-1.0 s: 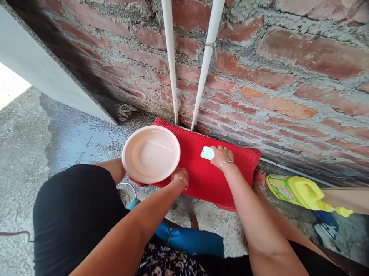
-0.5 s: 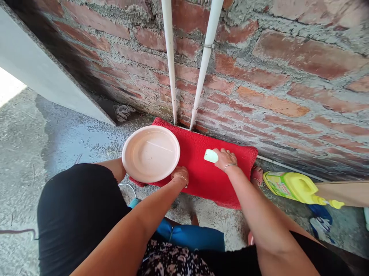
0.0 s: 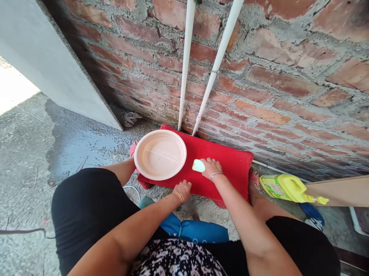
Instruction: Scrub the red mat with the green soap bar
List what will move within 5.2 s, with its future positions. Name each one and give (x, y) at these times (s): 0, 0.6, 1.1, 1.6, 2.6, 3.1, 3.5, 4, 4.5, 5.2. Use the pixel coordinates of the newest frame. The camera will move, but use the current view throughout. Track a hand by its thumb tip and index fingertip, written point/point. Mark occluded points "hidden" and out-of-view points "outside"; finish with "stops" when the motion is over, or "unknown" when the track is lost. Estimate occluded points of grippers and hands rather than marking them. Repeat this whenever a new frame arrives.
pale green soap bar: (199, 166) (202, 172) (220, 184) (188, 184) (236, 203) (227, 205) (219, 195) (237, 192) (254, 189) (188, 176)
left hand: (188, 196)/(189, 188) (166, 201)/(172, 194) (175, 207)/(180, 198) (170, 212)/(174, 207) (175, 209)/(181, 202) (177, 207)/(181, 201) (177, 206)/(183, 200) (179, 202)/(183, 199) (181, 206)/(181, 202) (180, 210)/(183, 207)
right hand: (204, 171)/(202, 162) (205, 178)/(204, 169) (221, 189)/(219, 179) (194, 191)/(191, 180) (240, 208)/(239, 199) (233, 211)/(230, 200) (226, 202)/(224, 189) unknown

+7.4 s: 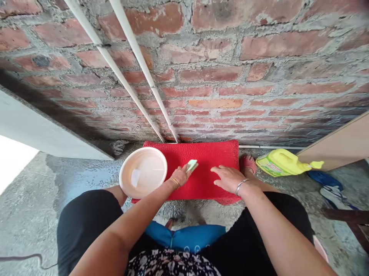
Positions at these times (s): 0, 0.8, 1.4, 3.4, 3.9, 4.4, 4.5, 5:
pale green soap bar: hidden (186, 149) (180, 148) hidden (209, 189) (203, 199) (182, 177) (185, 202)
right hand: (218, 181)/(212, 172) (212, 189)/(205, 187) (213, 190)/(205, 188) (199, 191)/(198, 192) unknown

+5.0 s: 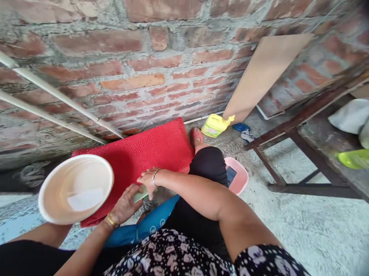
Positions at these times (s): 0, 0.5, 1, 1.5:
pale green soap bar: (140, 195) (134, 203) (135, 183) (160, 161)
right hand: (151, 197)/(140, 184) (142, 215)/(135, 198) (140, 190)/(138, 182) (161, 163)/(161, 159)

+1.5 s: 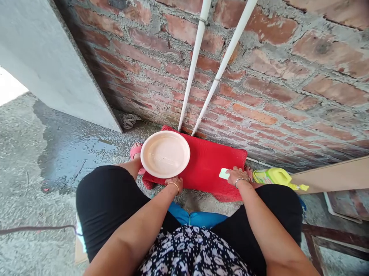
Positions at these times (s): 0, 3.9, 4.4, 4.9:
pale green soap bar: (225, 174) (216, 144) (200, 142) (223, 151)
right hand: (228, 177)/(225, 173) (218, 148)/(217, 143) (202, 148)/(200, 140) (226, 158)/(226, 149)

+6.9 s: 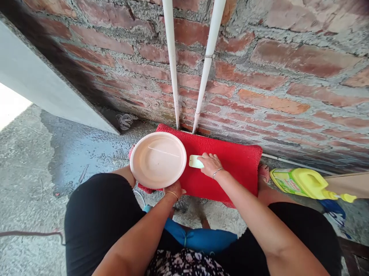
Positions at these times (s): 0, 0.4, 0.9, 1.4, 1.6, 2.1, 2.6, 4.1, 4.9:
pale green soap bar: (197, 162) (214, 164) (215, 171) (246, 180) (219, 173) (204, 172) (199, 186) hidden (249, 194)
right hand: (203, 167)/(198, 160) (220, 172)/(216, 162) (221, 178)/(217, 168) (249, 185)/(245, 176) (226, 181)/(223, 172) (210, 180)/(206, 171) (208, 195)/(204, 184) unknown

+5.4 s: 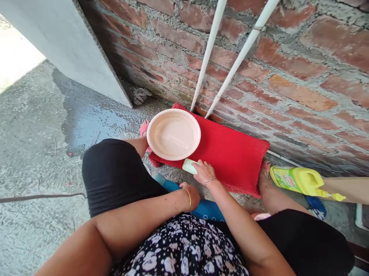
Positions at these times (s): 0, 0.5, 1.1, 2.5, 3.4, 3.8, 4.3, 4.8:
pale green soap bar: (190, 166) (210, 168) (221, 174) (223, 166) (225, 161) (231, 165) (221, 165) (230, 171)
left hand: (195, 202)/(198, 201) (191, 179)/(193, 177) (187, 181)/(188, 166) stops
right hand: (198, 174)/(193, 166) (215, 177)/(214, 167) (225, 181)/(223, 171) (223, 176)/(226, 165) (224, 171)/(230, 161) (229, 174)/(235, 164) (222, 173)/(225, 164) (233, 178)/(232, 169)

